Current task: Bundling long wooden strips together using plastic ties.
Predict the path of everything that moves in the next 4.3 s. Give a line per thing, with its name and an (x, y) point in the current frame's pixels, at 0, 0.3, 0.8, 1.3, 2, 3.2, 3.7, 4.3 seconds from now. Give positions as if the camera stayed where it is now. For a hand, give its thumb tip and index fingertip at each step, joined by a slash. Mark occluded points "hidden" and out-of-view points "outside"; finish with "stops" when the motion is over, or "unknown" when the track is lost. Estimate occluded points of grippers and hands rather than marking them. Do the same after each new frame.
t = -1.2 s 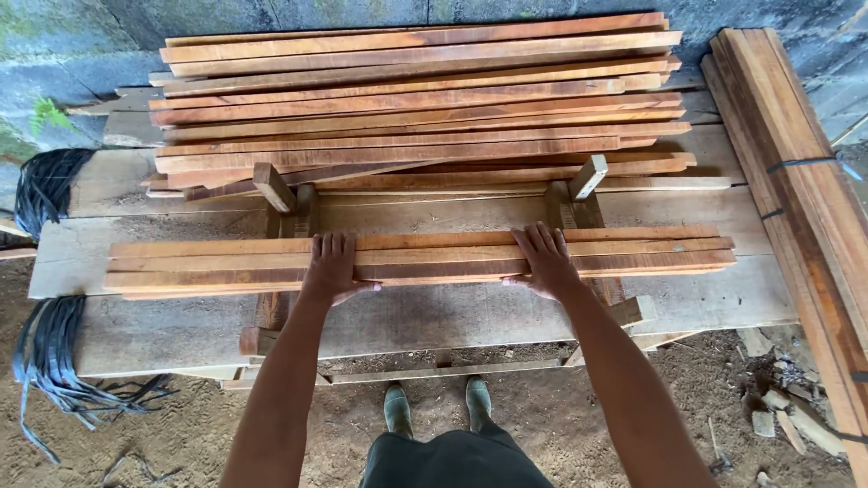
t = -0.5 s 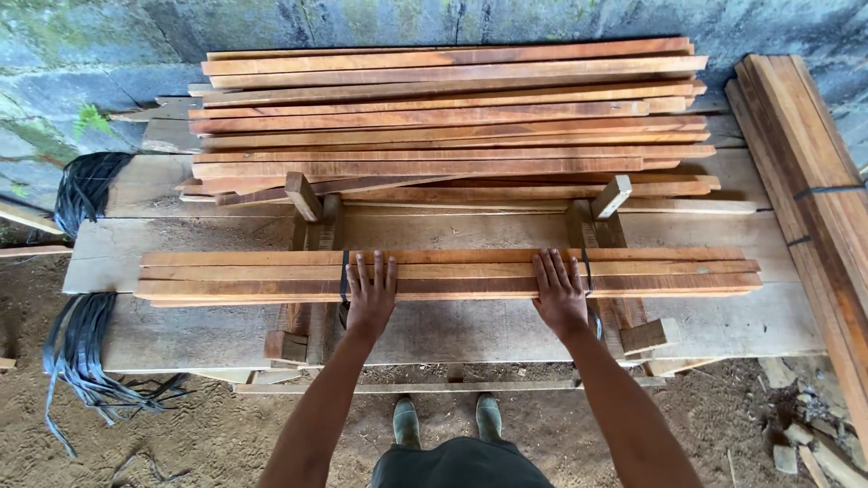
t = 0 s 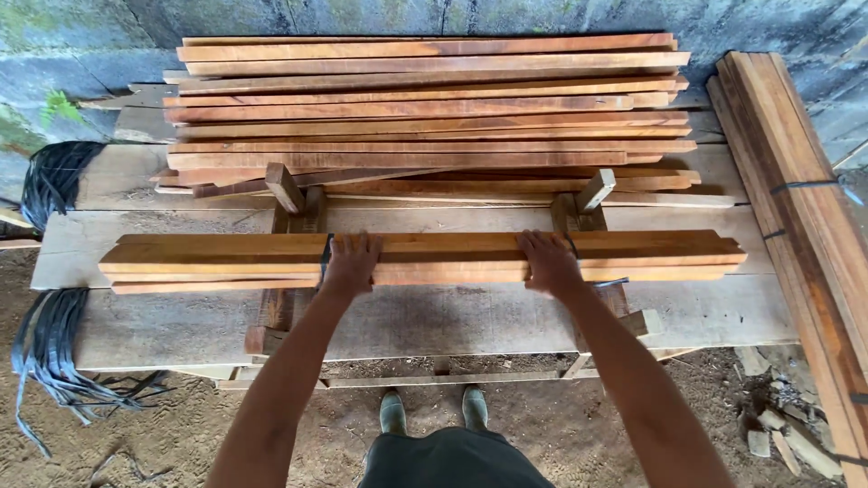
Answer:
tied bundle of light orange wooden strips: (425, 259) (433, 243) (431, 233) (430, 239) (430, 233) (425, 240) (425, 257) (429, 254)
left hand: (366, 286)/(376, 237) (368, 251)/(370, 230) (368, 267)/(366, 217) (419, 276)/(421, 222) (379, 261)/(371, 212) (381, 262)/(376, 226) (380, 281)/(374, 239) (383, 274)/(384, 227)
right hand: (528, 281)/(518, 236) (533, 263)/(532, 224) (523, 273)/(536, 207) (459, 289)/(461, 220) (520, 266)/(529, 208) (515, 264)/(524, 228) (521, 276)/(525, 238) (512, 256)/(526, 224)

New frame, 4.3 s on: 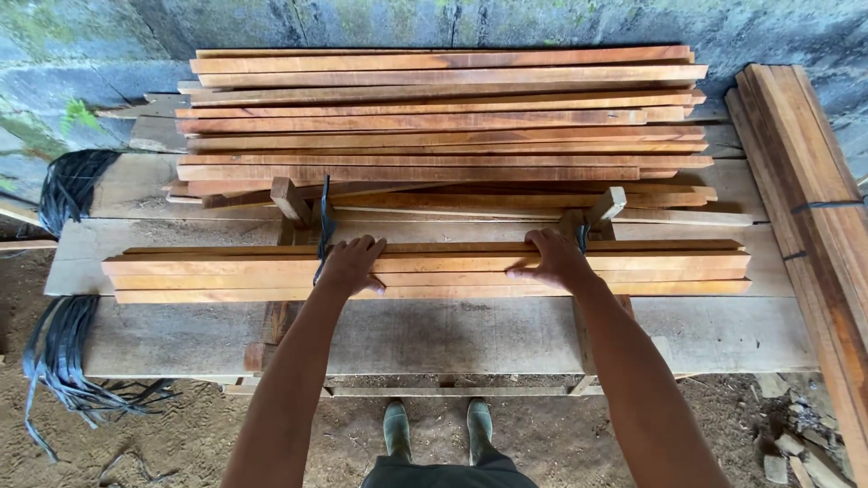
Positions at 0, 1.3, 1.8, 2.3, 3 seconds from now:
left hand: (382, 291)/(383, 243) (384, 265)/(375, 234) (384, 263)/(375, 232) (381, 259)/(326, 268) (395, 257)/(384, 271)
right hand: (513, 276)/(528, 243) (501, 255)/(522, 238) (505, 248)/(522, 234) (474, 231)/(504, 253) (464, 249)/(484, 255)

